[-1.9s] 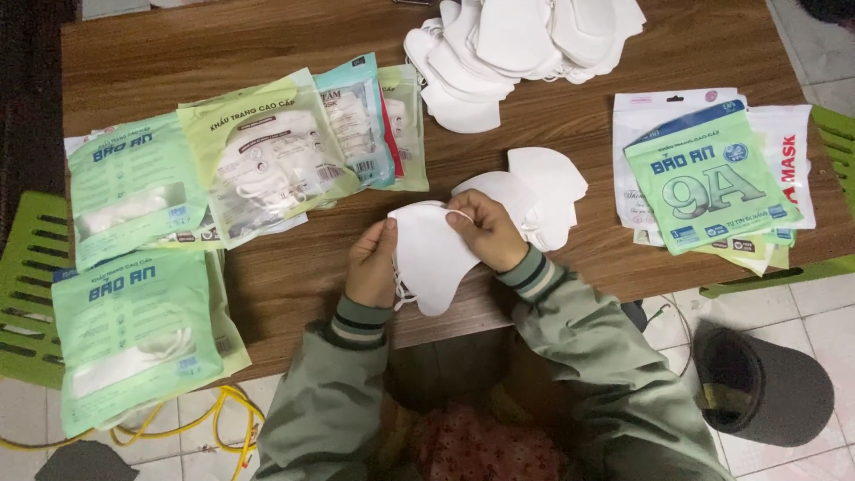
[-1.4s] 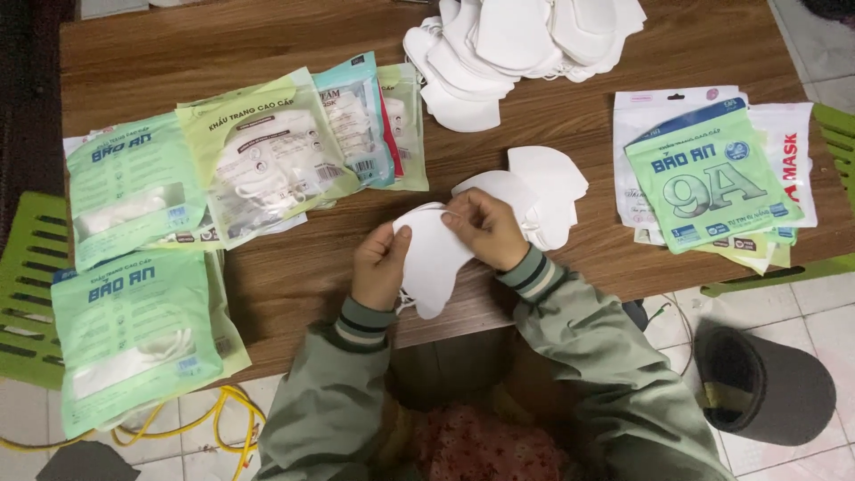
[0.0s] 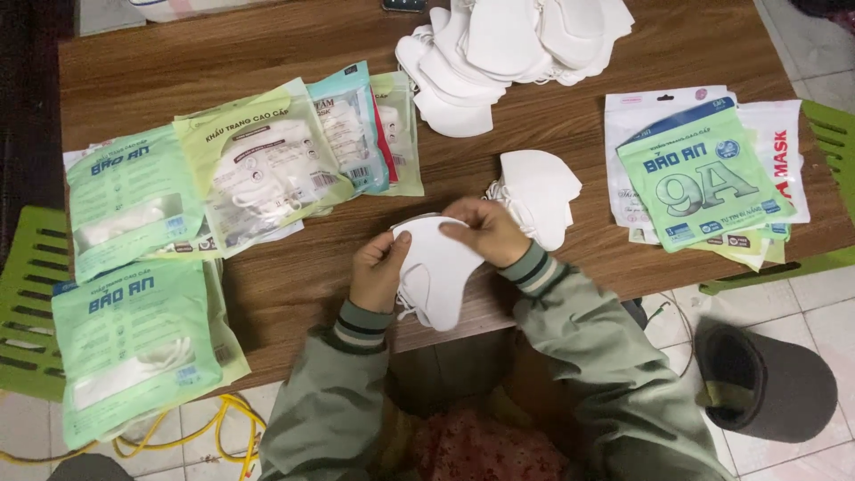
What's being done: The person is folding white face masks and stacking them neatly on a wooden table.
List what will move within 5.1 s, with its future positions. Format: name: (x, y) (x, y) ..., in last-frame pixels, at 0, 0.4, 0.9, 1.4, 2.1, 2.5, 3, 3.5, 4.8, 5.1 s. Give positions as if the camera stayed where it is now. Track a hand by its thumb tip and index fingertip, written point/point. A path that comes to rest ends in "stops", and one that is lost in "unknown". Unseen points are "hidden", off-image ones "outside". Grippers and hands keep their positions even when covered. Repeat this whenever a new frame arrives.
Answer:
white folded face mask: (540, 187) (540, 187) (540, 187) (540, 187) (529, 194) (526, 195) (505, 200) (440, 252) hidden hidden
white folded face mask: hidden hidden hidden hidden hidden hidden hidden (537, 187) (523, 192) (493, 220)
left hand: (404, 234)/(410, 235) (401, 233)/(407, 233) (402, 233)/(408, 235) (403, 233)/(409, 236) (403, 233)/(409, 236) (401, 232)/(407, 234) (389, 227)/(398, 228) (386, 225)/(400, 226) (396, 229)/(406, 231) (389, 226)/(398, 227)
right hand: (445, 231)/(446, 220) (521, 179)/(562, 141) (525, 182)/(562, 147) (523, 180)/(562, 147) (540, 170)/(567, 150) (555, 164)/(555, 147) (543, 159)/(540, 151) (460, 210)/(456, 204) (545, 160)/(554, 152) (506, 176)/(511, 168)

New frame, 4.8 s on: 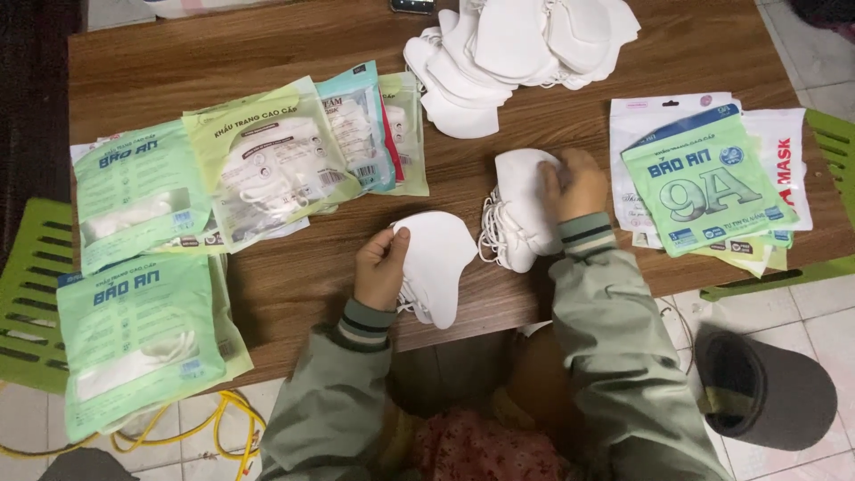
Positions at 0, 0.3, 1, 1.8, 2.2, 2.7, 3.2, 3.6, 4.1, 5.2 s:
stack of white face masks: (433, 265) (424, 260) (433, 262) (439, 261) (449, 262) (426, 257) (428, 270) (434, 253) (452, 241) (445, 243)
white folded face mask: (526, 195) (497, 222) (439, 259) hidden hidden hidden hidden hidden hidden hidden
white folded face mask: hidden hidden (537, 193) (537, 193) (535, 189) (513, 220) (433, 284) hidden hidden hidden
left hand: (401, 230)/(410, 232) (393, 227)/(402, 227) (400, 225)/(410, 229) (408, 238)/(413, 218) (429, 245)/(426, 227) (405, 234)/(406, 222) (402, 230)/(404, 229) (402, 221)/(403, 220) (427, 204)/(426, 206) (418, 207)/(421, 208)
right hand: (548, 164)/(557, 157) (510, 178)/(515, 171) (445, 221)/(448, 218) (526, 183)/(565, 148) (543, 170)/(567, 139) (539, 172)/(540, 163) (442, 241)/(443, 233) (530, 156)/(554, 135) (518, 179)/(547, 132) (523, 175)/(553, 138)

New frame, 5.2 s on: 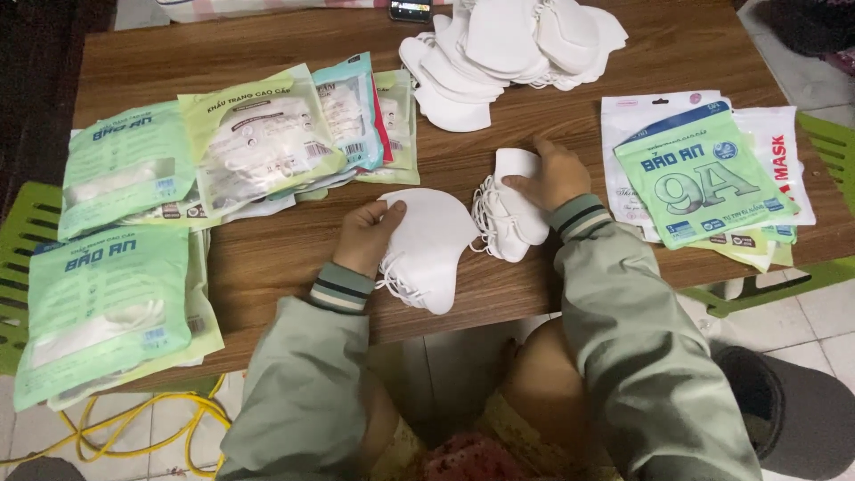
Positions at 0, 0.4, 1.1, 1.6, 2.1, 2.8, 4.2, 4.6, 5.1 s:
white folded face mask: (518, 191) (518, 191) (519, 191) (477, 225) (437, 253) hidden hidden hidden hidden
right hand: (507, 177)/(537, 142) (506, 178)/(542, 140) (525, 164)/(534, 154) (475, 183)/(475, 170) (432, 215)/(432, 204) (514, 176)/(543, 141) (512, 176)/(549, 136) (516, 176)/(544, 149) (533, 170)/(539, 164)

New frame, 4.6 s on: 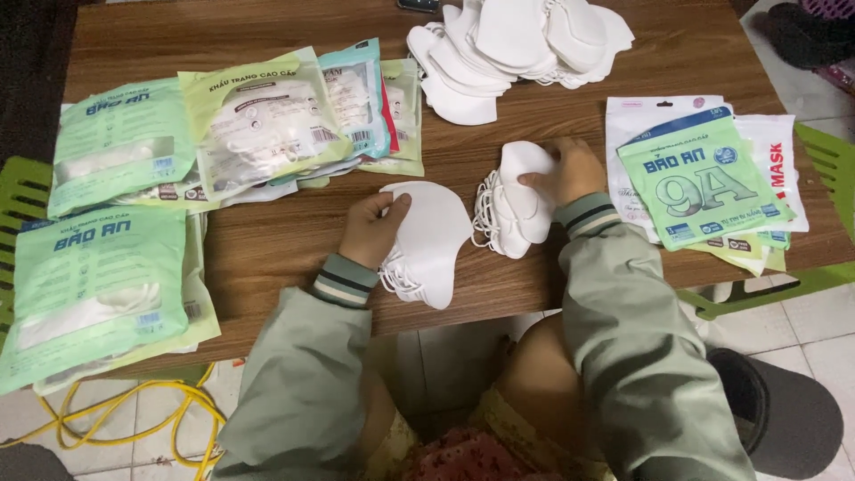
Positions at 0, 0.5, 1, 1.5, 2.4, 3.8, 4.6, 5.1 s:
white folded face mask: (526, 187) (526, 187) (526, 187) (522, 188) (439, 248) hidden hidden hidden
white folded face mask: hidden hidden hidden hidden (529, 184) (529, 184) (518, 179) (446, 239)
left hand: (402, 197)/(406, 201) (402, 198)/(407, 201) (401, 197)/(406, 202) (401, 196)/(405, 201) (409, 194)/(411, 202) (413, 204)/(406, 190) (408, 208)/(414, 202) (422, 202)/(418, 210)
right hand: (521, 177)/(549, 150) (538, 171)/(543, 165) (528, 173)/(555, 144) (537, 158)/(545, 146) (440, 206)/(441, 204) (535, 161)/(547, 139) (544, 137)/(544, 127) (450, 196)/(446, 188)

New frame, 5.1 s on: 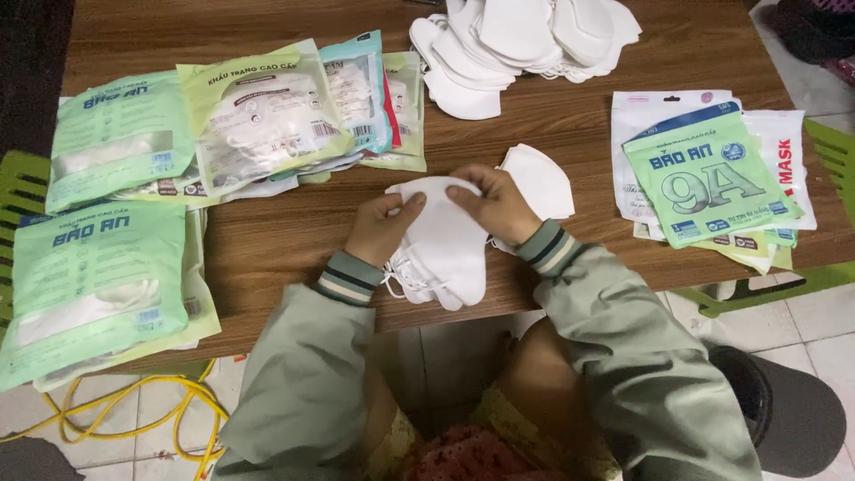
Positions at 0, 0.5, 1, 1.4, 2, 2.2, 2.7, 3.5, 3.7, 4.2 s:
stack of white face masks: (436, 243) (423, 230) (429, 228) (431, 231) (432, 232) (432, 233) (426, 232) (441, 248) (443, 249) (433, 238)
white folded face mask: (538, 180) (538, 180) (538, 180) (538, 180) (538, 180) (518, 204) (500, 199) (441, 253) (442, 254) hidden
left hand: (422, 199)/(418, 206) (394, 188)/(396, 184) (397, 186)/(403, 182) (398, 187)/(406, 184) (399, 188)/(408, 187) (399, 188)/(409, 187) (394, 184)/(399, 187) (421, 197)/(430, 201) (425, 201)/(435, 205) (405, 191)/(415, 196)
right hand: (451, 193)/(447, 184) (512, 161)/(527, 142) (511, 176)/(544, 137) (509, 179)/(541, 143) (510, 180)/(537, 158) (512, 179)/(537, 155) (526, 138)/(531, 132) (449, 197)/(454, 191) (446, 200)/(451, 195) (506, 162)/(515, 147)

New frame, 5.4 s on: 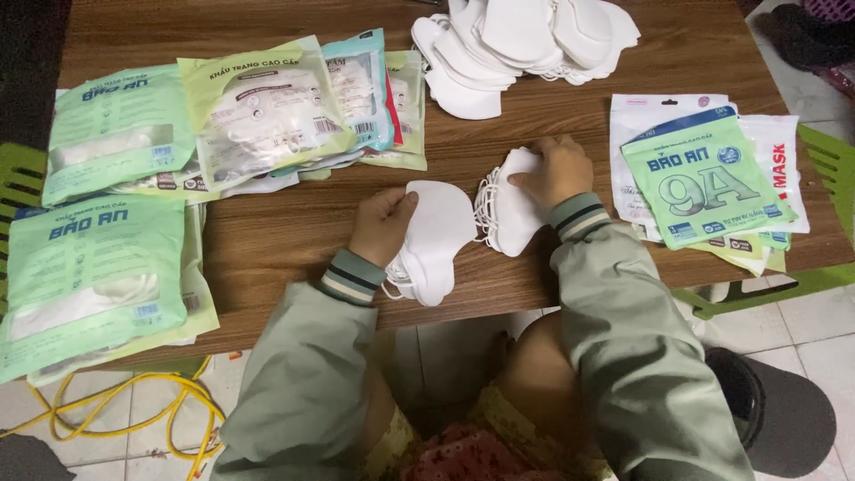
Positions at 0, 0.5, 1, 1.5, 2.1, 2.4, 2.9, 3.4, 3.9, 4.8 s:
white folded face mask: (516, 202) (516, 202) (504, 201) (446, 252) hidden hidden hidden hidden hidden hidden
white folded face mask: hidden hidden hidden (516, 202) (516, 202) (516, 202) (516, 202) (516, 202) (497, 184) (446, 248)
left hand: (408, 193)/(418, 194) (408, 194)/(416, 193) (405, 194)/(416, 172) (428, 199)/(428, 197) (421, 199)/(428, 201) (422, 200)/(428, 202) (420, 201)/(426, 204) (415, 203)/(422, 204) (411, 187)/(410, 183) (423, 194)/(428, 195)
right hand: (513, 176)/(536, 152) (520, 175)/(530, 154) (510, 149)/(515, 143) (441, 210)/(443, 200) (498, 161)/(509, 150) (518, 175)/(537, 153) (514, 178)/(536, 162) (524, 173)/(533, 159) (525, 136)/(530, 128) (442, 201)/(444, 194)

